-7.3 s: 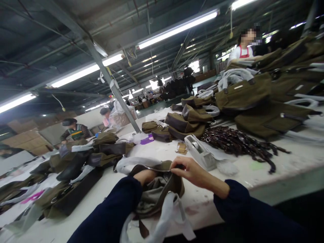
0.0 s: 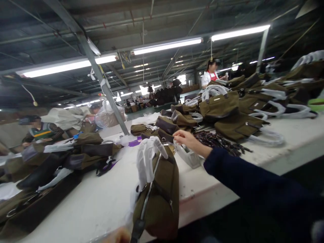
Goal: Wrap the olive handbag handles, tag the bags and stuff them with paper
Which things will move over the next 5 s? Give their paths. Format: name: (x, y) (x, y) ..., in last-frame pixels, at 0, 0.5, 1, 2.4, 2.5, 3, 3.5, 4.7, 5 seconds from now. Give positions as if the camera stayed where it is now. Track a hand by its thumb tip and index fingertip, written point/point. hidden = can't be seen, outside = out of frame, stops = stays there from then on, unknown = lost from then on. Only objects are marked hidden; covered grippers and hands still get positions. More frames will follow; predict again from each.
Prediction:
olive handbag with white-wrapped handles: hidden (162, 194) (159, 189) (137, 185) (136, 187) (137, 184) (136, 184) (144, 190) (138, 189)
right hand: (174, 139)/(171, 139) (172, 160)/(173, 155) (147, 163)/(140, 164) (140, 146)/(139, 142) (140, 144)/(140, 143) (140, 150)/(141, 153) (143, 143)/(152, 150) (131, 133)/(129, 133) (132, 149)/(133, 146)

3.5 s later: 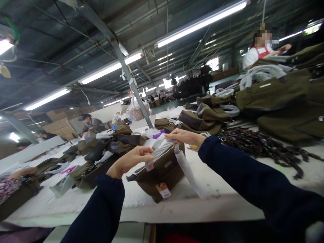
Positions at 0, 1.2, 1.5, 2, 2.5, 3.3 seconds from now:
olive handbag with white-wrapped handles: (159, 172) (166, 178) (161, 177) (159, 178) (156, 180) (155, 179)
left hand: (155, 157)/(157, 158) (153, 133)/(156, 133) (153, 146)/(155, 144) (139, 150)/(139, 151) (129, 159)/(130, 165) (148, 141)/(148, 146)
right hand: (166, 137)/(175, 144) (155, 127)/(153, 127) (156, 142)/(157, 139) (156, 148)/(156, 145) (153, 151)/(157, 154) (156, 146)/(164, 147)

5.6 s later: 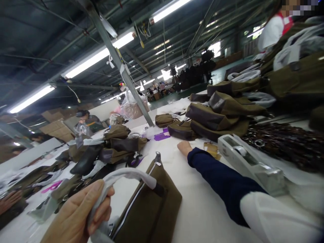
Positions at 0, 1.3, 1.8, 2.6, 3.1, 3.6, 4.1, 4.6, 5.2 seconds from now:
right hand: (178, 150)/(179, 148) (121, 214)/(129, 211) unknown

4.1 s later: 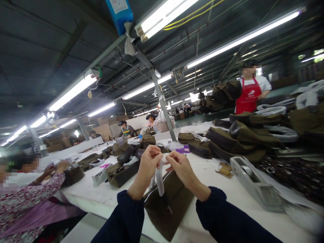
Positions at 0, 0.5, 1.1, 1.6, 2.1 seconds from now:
olive handbag with white-wrapped handles: (170, 202) (167, 204) (170, 202) (171, 194) (171, 200)
left hand: (165, 154)/(160, 152) (164, 154)/(159, 151) (169, 164)/(171, 155) (170, 167)/(172, 157) (169, 166)/(168, 156)
right hand: (165, 156)/(167, 161) (162, 158)/(169, 162) (167, 162)/(167, 169) unknown

